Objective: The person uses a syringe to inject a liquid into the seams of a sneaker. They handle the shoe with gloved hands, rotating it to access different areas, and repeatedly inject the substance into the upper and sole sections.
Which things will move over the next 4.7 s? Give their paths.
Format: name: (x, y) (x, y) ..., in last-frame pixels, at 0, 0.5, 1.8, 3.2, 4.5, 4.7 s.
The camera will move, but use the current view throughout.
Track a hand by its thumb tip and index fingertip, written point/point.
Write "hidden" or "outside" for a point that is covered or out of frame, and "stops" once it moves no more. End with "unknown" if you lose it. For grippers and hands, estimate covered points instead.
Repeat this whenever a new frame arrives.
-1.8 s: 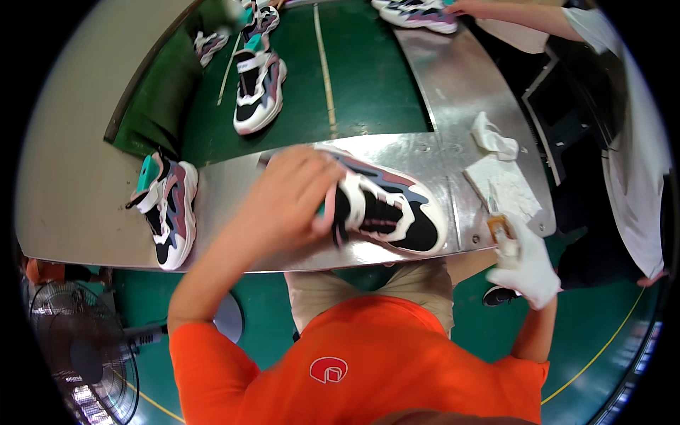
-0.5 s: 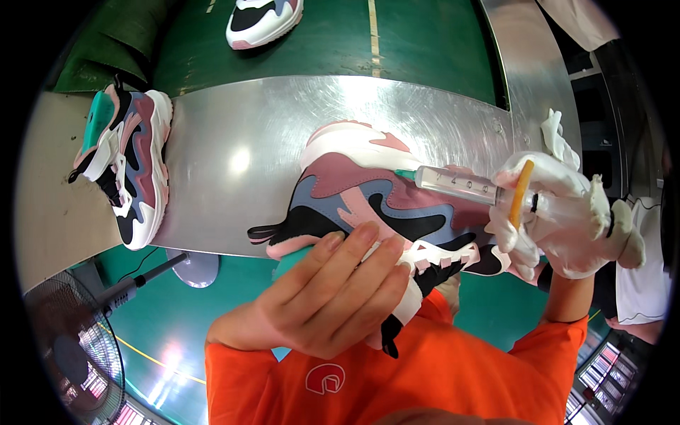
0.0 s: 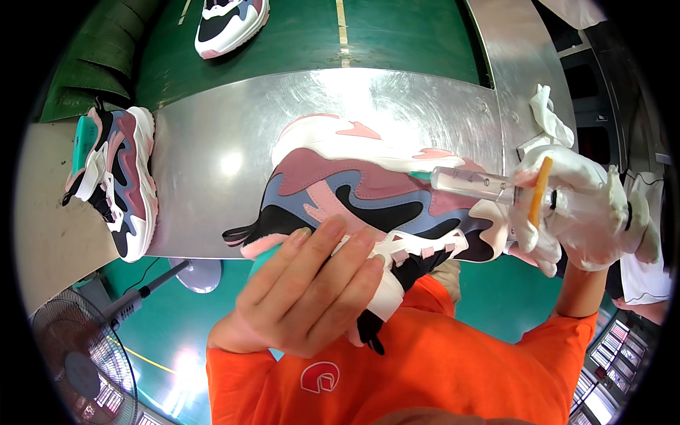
white, black and mauve sneaker: (367, 204) (371, 203) (378, 207) (423, 188) (445, 156) (474, 168)
syringe with green tip: (515, 191) (543, 205) (549, 236) (537, 260) (474, 236) (471, 235)
left hand: (365, 296)/(364, 258) (337, 261)/(359, 255) (360, 275)/(349, 263) (399, 256)/(403, 222) (415, 212)/(394, 103) (497, 198)/(437, 75)
right hand: (599, 230)/(501, 168) (639, 248)/(525, 184) (603, 291)/(542, 218) (539, 342)/(529, 266) (453, 314)/(475, 240) (448, 314)/(470, 239)

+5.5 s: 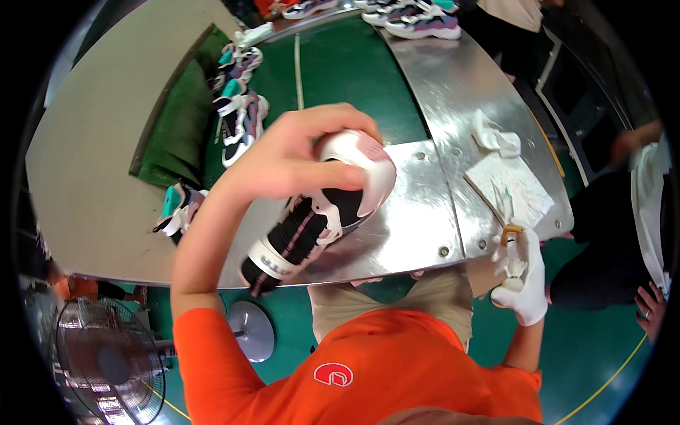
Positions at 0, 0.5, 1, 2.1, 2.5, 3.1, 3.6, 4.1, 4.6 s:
white, black and mauve sneaker: (324, 212) (334, 214) (331, 216) (337, 219) (332, 219) (338, 215) (336, 213) (324, 214) (338, 199)
syringe with green tip: (511, 232) (483, 168) (411, 148) (404, 90) (323, 30) (363, 34) (399, 93) (492, 180) (470, 135)
left hand: (367, 184)/(371, 144) (299, 156)/(309, 115) (303, 155)/(313, 116) (273, 179)/(287, 135) (285, 186)/(289, 121) (302, 178)/(287, 95) (293, 172)/(291, 99) (309, 183)/(315, 112) (322, 143)/(330, 101)
right hand: (488, 295)/(511, 223) (556, 216)/(473, 152) (430, 167)/(394, 121) (425, 162)/(401, 77) (282, 133)/(317, 18) (302, 114)/(356, 33) (346, 143)/(393, 85) (462, 213)/(488, 166) (550, 151)/(461, 117)

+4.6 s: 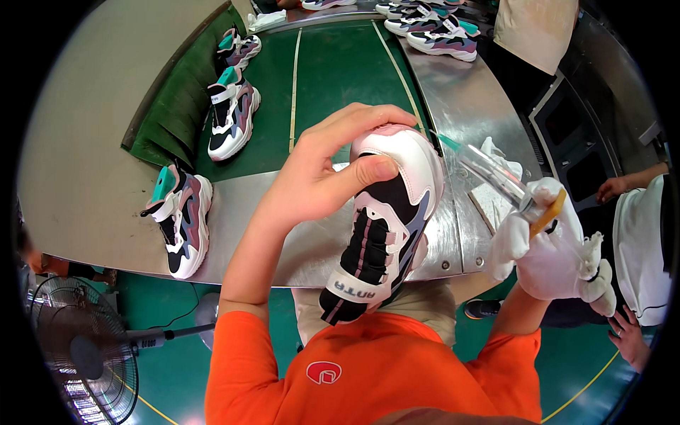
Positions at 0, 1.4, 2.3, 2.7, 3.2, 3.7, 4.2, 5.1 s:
white, black and mauve sneaker: (389, 223) (396, 229) (376, 231) (369, 234) (366, 237) (365, 248) (361, 248) (325, 242)
syringe with green tip: (527, 202) (538, 223) (484, 207) (462, 219) (460, 237) (469, 256) (480, 283) (481, 276)
left hand: (398, 170)/(403, 124) (404, 180)/(412, 132) (366, 175)/(372, 125) (318, 161)/(321, 125) (305, 159)/(313, 133) (295, 159)/(311, 136) (291, 156)/(303, 136) (275, 154)/(282, 160)
right hand: (581, 234)/(522, 183) (578, 277)/(538, 219) (527, 223)/(488, 179) (475, 214)/(459, 182) (506, 244)/(458, 220) (530, 271)/(461, 256) (546, 313)/(490, 278) (510, 289)/(481, 273)

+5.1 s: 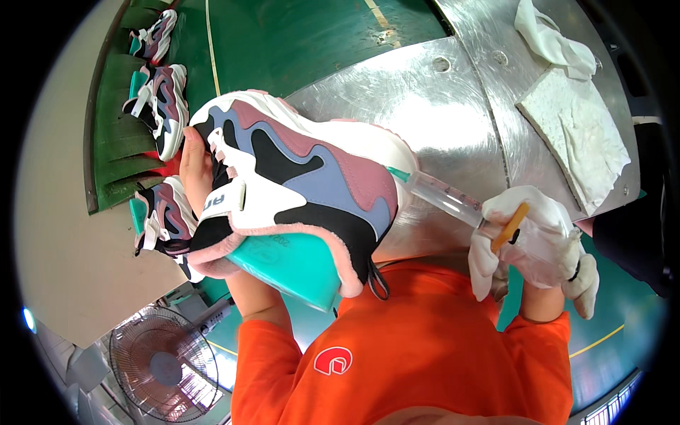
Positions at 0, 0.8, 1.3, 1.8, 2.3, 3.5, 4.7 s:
white, black and mauve sneaker: (297, 186) (291, 177) (298, 201) (305, 195) (328, 207) (361, 193) (342, 223)
syringe with green tip: (487, 220) (482, 212) (471, 217) (466, 214) (470, 224) (541, 197) (574, 176)
left hand: (193, 135)/(210, 131) (236, 185)/(233, 161) (243, 255)/(248, 236) (258, 264)/(272, 248) (312, 300)/(323, 280) (401, 274)/(427, 253) (326, 271)/(309, 280)
right hand: (539, 250)/(488, 211) (536, 263)/(487, 193) (519, 307)/(473, 201) (512, 335)/(463, 206) (529, 340)/(456, 199) (553, 258)/(536, 165) (502, 220)/(586, 159)

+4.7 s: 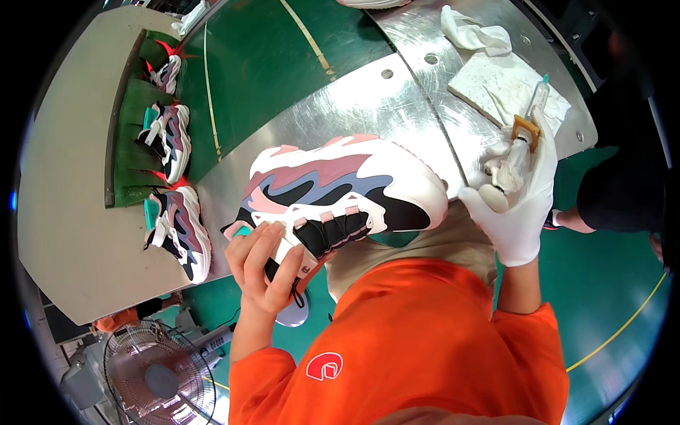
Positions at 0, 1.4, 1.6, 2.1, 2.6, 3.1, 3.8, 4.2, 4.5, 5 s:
white, black and mauve sneaker: (331, 200) (344, 192) (345, 189) (350, 188) (344, 192) (348, 188) (364, 180) (360, 182) (353, 182) (341, 191)
syringe with green tip: (525, 130) (511, 205) (516, 217) (518, 232) (543, 221) (513, 164) (498, 158) (492, 151) (505, 146) (546, 115)
left hand: (319, 250)/(301, 244) (321, 246)/(292, 233) (320, 245)/(290, 232) (319, 240)/(289, 221) (319, 240)/(292, 228) (320, 241)/(295, 228) (328, 230)/(296, 201) (325, 231)/(290, 204) (322, 235)/(292, 214) (325, 243)/(301, 230)
right hand: (472, 184)/(533, 113) (579, 264)/(494, 193) (584, 301)/(507, 204) (571, 290)/(518, 225) (584, 292)/(541, 203) (475, 227)/(496, 157) (466, 217)/(467, 172) (474, 209)/(464, 171) (474, 225)/(479, 163) (482, 140)/(518, 90)

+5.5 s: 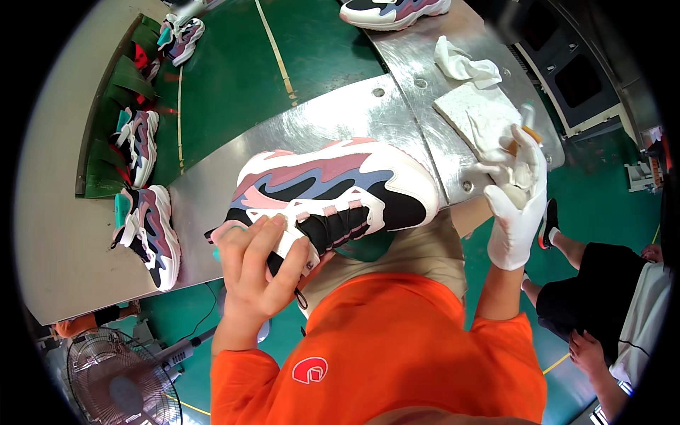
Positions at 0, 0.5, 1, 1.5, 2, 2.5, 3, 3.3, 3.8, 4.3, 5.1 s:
white, black and mauve sneaker: (327, 202) (324, 199) (289, 218) (238, 210) (121, 244) (103, 227) (105, 225) (104, 227) (100, 231) (105, 220) (181, 114)
syringe with green tip: (526, 138) (465, 110) (493, 126) (481, 118) (462, 113) (459, 120) (458, 125) (460, 128) (461, 123) (473, 131) (460, 134)
left hand: (300, 247)/(303, 240) (302, 245)/(304, 234) (300, 249)/(311, 232) (247, 229)/(204, 202) (113, 241)/(89, 241) (77, 218)/(61, 229) (84, 217)/(59, 210) (88, 220)/(56, 211) (80, 221)/(54, 219) (83, 217)/(56, 209) (147, 142)/(104, 118)
right hand: (480, 187)/(512, 128) (441, 206)/(451, 107) (476, 149)/(506, 94) (471, 141)/(490, 95) (445, 149)/(467, 104) (441, 154)/(464, 102) (434, 165)/(457, 108) (431, 171)/(463, 116) (432, 164)/(461, 113) (439, 173)/(470, 116) (422, 179)/(456, 124)

